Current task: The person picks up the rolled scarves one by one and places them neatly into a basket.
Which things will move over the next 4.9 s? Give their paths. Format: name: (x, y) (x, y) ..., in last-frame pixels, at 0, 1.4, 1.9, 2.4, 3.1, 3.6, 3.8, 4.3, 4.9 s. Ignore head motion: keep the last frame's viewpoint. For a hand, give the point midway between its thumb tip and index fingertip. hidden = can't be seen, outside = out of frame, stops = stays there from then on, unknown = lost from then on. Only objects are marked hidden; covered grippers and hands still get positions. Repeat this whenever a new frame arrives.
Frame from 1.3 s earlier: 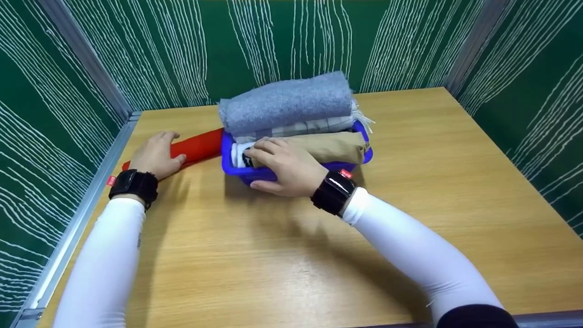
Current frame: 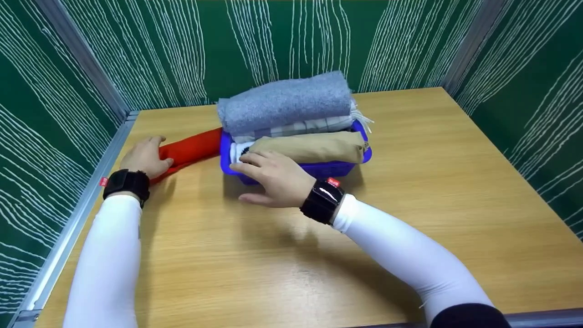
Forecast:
red rolled scarf: (184, 151) (184, 151) (183, 151) (184, 154) (183, 157) (182, 157) (181, 158) (180, 162) (180, 169)
left hand: (180, 148) (174, 155) (173, 155) (173, 163) (172, 168) (172, 169) (172, 169) (170, 173) (168, 175)
right hand: (246, 182) (238, 195) (238, 195) (235, 199) (230, 202) (226, 203) (225, 203) (220, 205) (218, 207)

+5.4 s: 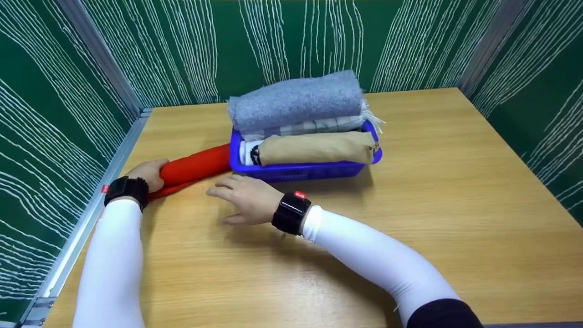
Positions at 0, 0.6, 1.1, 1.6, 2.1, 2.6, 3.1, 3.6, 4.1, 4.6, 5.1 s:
red rolled scarf: (189, 168) (192, 167) (192, 170) (191, 174) (189, 178) (187, 181) (185, 184) (185, 186) (182, 188) stops
left hand: (178, 174) (186, 172) (184, 174) (183, 177) (182, 178) (181, 178) (181, 180) (180, 181) (169, 187) (166, 188) (171, 185)
right hand: (227, 206) (225, 205) (221, 204) (217, 200) (216, 192) (216, 187) (218, 182) (220, 182) (224, 187) (226, 193) (231, 198)

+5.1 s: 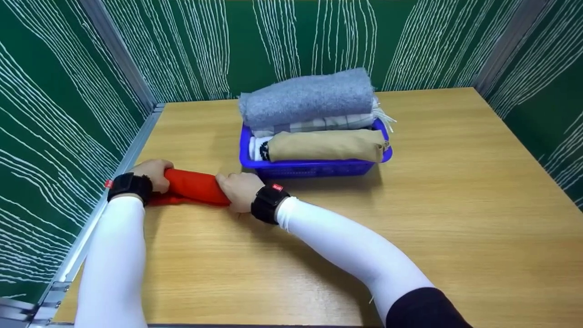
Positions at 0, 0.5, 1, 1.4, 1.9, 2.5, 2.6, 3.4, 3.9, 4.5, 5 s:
red rolled scarf: (193, 186) (194, 179) (193, 173) (195, 173) (199, 169) (204, 166) (206, 165) (210, 155) (214, 149) (220, 142) (225, 135)
left hand: (181, 178) (185, 167) (185, 164) (187, 162) (192, 160) (193, 157) (193, 155) (195, 145) (197, 140) (201, 134) (204, 130)
right hand: (239, 193) (239, 190) (239, 186) (241, 184) (245, 181) (250, 181) (251, 179) (258, 164) (263, 158) (270, 148) (278, 142)

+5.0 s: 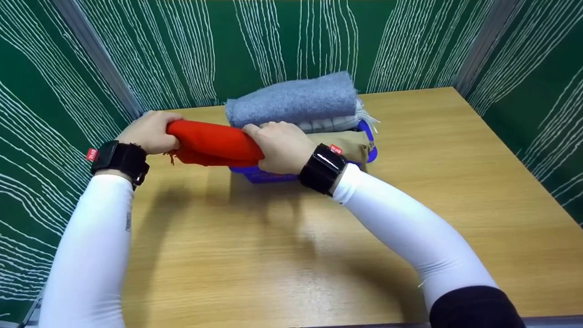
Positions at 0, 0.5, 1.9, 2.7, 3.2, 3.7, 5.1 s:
red rolled scarf: (212, 142) (219, 138) (239, 130) (254, 126) (263, 126) (271, 124) (288, 122)
left hand: (191, 137) (196, 133) (212, 128) (226, 125) (233, 125) (237, 126) (254, 122)
right hand: (265, 146) (266, 144) (291, 129) (307, 122) (315, 120) (323, 119) (339, 119)

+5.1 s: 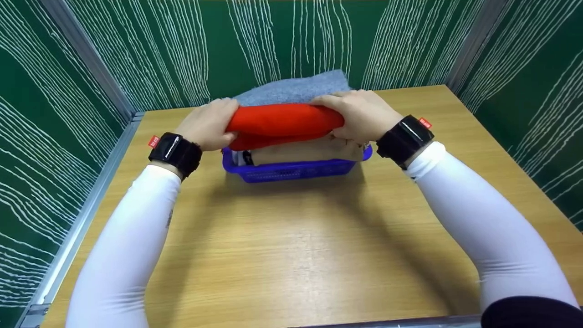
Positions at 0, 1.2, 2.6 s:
left hand: (248, 123) (258, 117) (266, 128)

